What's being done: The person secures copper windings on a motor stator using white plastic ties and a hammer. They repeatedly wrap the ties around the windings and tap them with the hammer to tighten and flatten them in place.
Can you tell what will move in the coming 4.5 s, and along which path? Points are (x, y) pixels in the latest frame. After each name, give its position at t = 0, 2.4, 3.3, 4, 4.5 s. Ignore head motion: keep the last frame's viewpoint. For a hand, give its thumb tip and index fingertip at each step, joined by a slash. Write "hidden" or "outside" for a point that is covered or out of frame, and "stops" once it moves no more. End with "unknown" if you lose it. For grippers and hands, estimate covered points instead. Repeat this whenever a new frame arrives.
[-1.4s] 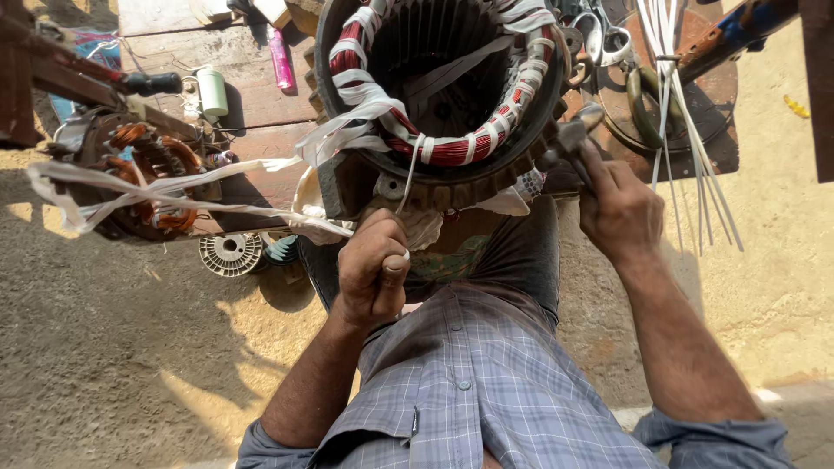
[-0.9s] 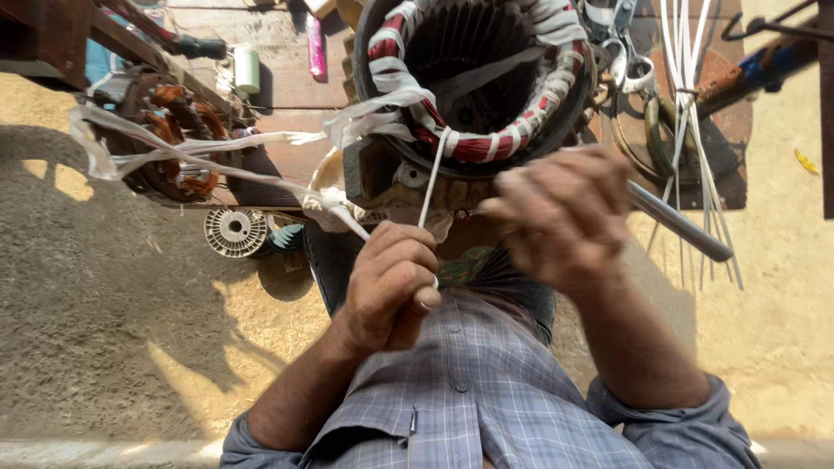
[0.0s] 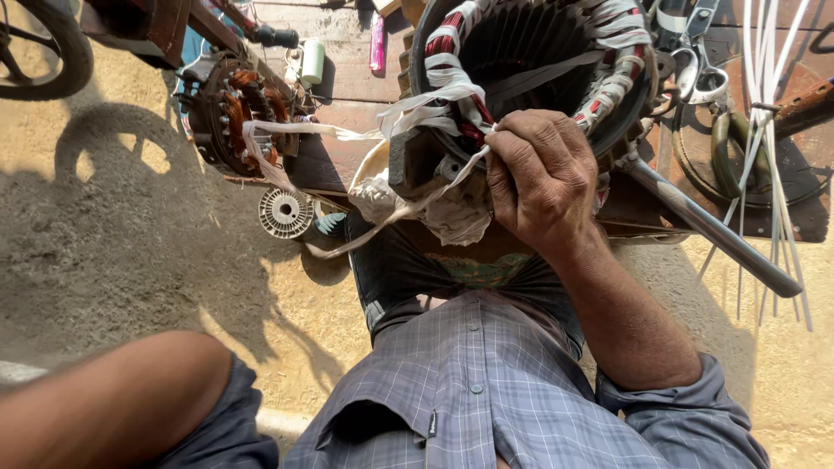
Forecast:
long white binding tie: (313, 208) (417, 107) (430, 128) (409, 157) (403, 160)
left hand: (33, 323)/(46, 216) (501, 42)/outside (403, 101)/(413, 148) (518, 220)/(508, 225) (544, 207)/(527, 213)
right hand: (483, 145)/(491, 137) (489, 125)/(499, 119) (448, 162)/(510, 84) (524, 174)/(556, 96) (534, 163)/(538, 123)

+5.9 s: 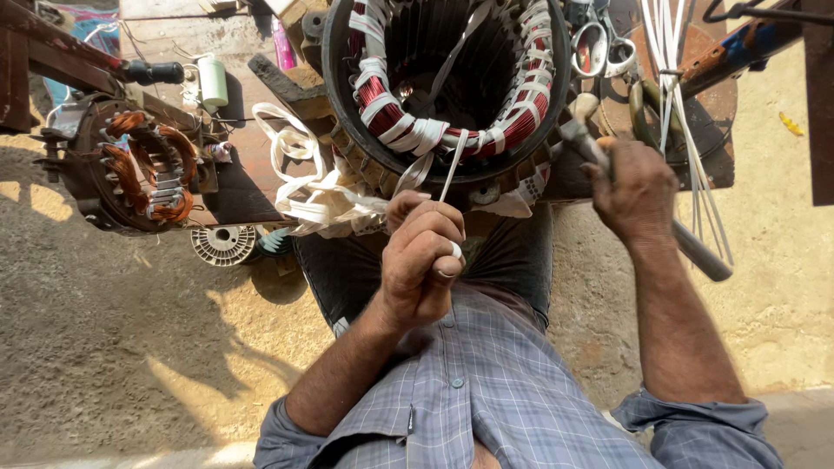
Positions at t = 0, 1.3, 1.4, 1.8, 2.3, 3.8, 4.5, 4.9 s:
ball-peen hammer: (625, 189) (555, 31) (534, 81) (531, 81) (484, 28) (584, 181) (627, 182) (628, 180)
long white binding tie: (345, 206) (334, 197) (333, 197) (329, 196) (328, 200) (338, 206) (341, 212) (347, 209)
left hand: (465, 259)/(455, 264) (392, 285)/(414, 290) (391, 284)/(412, 289) (384, 288)/(404, 295) (386, 286)/(403, 289) (393, 287)/(402, 290) (419, 287)/(412, 292) (487, 314)/(447, 300)
right hand: (581, 150)/(602, 147) (584, 42)/(577, 55) (550, 65)/(558, 82) (556, 76)/(557, 76) (572, 23)/(589, 65) (560, 192)/(563, 147) (557, 148)/(562, 120) (478, 193)/(479, 175)

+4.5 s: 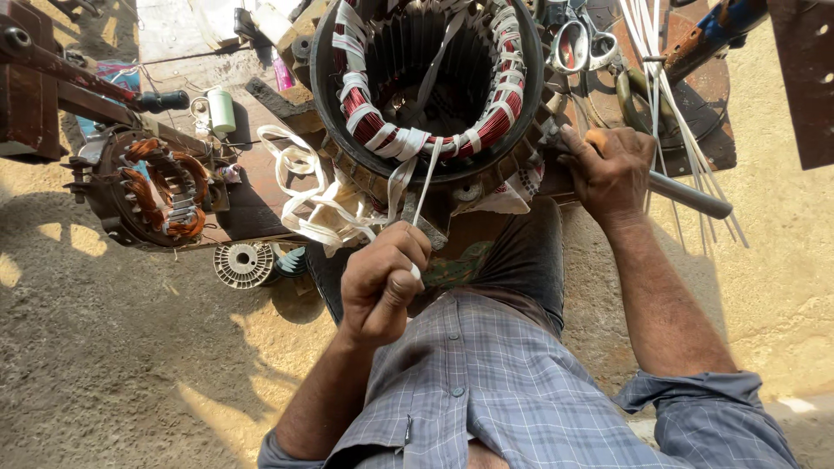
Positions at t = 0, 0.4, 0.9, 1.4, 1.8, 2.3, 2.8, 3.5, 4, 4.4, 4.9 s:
long white binding tie: (336, 215) (342, 211) (339, 209) (339, 211) (342, 211) (431, 237) (395, 190) (379, 188) (250, 212) (371, 180) (400, 183)
left hand: (413, 280)/(410, 289) (483, 305)/(445, 295) (424, 282)/(423, 293) (417, 284)/(422, 296) (441, 298)/(426, 298) (427, 142)/(397, 108) (387, 149)/(390, 153) (380, 199)/(389, 213) outside/(205, 438) (402, 218)/(384, 195) (378, 128)/(372, 126)
right hand: (552, 145)/(554, 118) (471, 191)/(469, 173) (690, 195)/(590, 147) outside/(537, 25) (434, 182)/(428, 170) (426, 177)/(429, 167) (431, 177)/(431, 167) (432, 158)/(437, 156) (436, 152)/(437, 146) (428, 147)/(436, 147) (425, 122)/(428, 125)

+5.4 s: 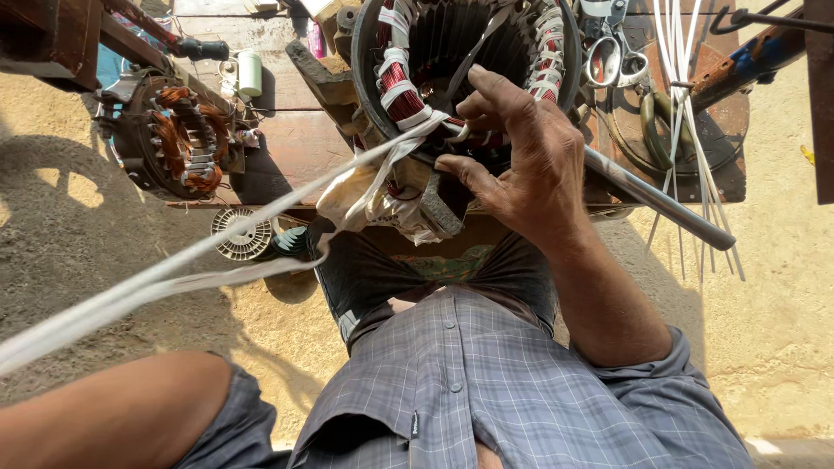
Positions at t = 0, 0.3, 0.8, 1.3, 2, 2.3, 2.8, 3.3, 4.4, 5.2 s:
ball-peen hammer: (639, 190) (639, 190) (639, 190) (639, 190) (639, 190) (639, 190) (639, 190) (639, 190) (566, 68) (536, 58)
long white binding tie: (267, 215) (276, 258) (429, 205) (440, 219) (437, 205) (435, 190) (423, 192) (410, 195) (414, 189) (419, 192)
left hand: (38, 399)/(106, 380) (70, 442)/(139, 419) (435, 182)/(428, 193) (435, 215)/(432, 217) (433, 190)/(438, 210) (438, 183)/(443, 205) (419, 219)/(425, 236) (372, 190)/(388, 220) (392, 196)/(408, 221) (399, 209)/(412, 233)
right hand: (438, 160)/(477, 77) (387, 192)/(385, 140) (416, 298)/(404, 281) (419, 310)/(400, 293) (467, 136)/(463, 111) (460, 138)/(462, 124) (449, 139)/(466, 133) (567, 137)/(589, 123) (553, 68)/(532, 50) (553, 15)/(557, 23)

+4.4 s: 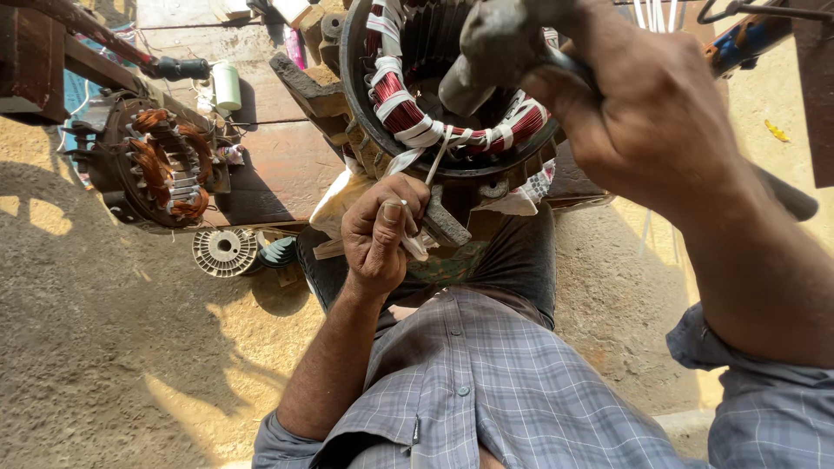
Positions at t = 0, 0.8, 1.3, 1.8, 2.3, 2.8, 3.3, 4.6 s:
ball-peen hammer: (573, 72) (525, 55) (504, 45) (494, 25) (499, 48) (571, 59) (654, 138) (642, 183)
left hand: (394, 207)/(409, 230) (401, 220)/(414, 242) (404, 219)/(416, 241) (410, 214)/(419, 235) (414, 219)/(419, 234) (414, 221)/(417, 235) (414, 219)/(416, 237) (468, 291)/(444, 293)
right hand: (556, 71)/(531, 53) (539, 12)/(541, 19) (546, 31)/(554, 39) (516, 1)/(543, 14) (499, 36)/(509, 44) (548, 66)/(553, 23) (638, 123)/(636, 103) (438, 174)/(430, 151)

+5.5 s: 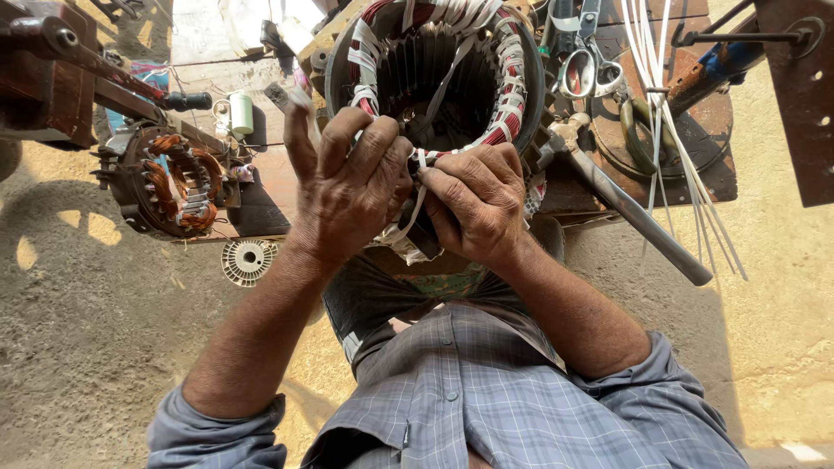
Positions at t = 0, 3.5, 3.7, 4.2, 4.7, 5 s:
long white binding tie: (410, 215) (294, 223) (365, 175) (367, 217) (374, 207) (359, 204)
left hand: (398, 158)/(399, 144) (209, 262)/(177, 247) (372, 196)/(341, 185) (331, 229)/(350, 238) (316, 217)/(351, 225) (325, 238)/(352, 245)
right hand: (417, 189)/(423, 172) (424, 156)/(425, 152) (425, 154)/(424, 149) (419, 165)/(422, 164) (430, 158)/(433, 136) (424, 159)/(435, 149)

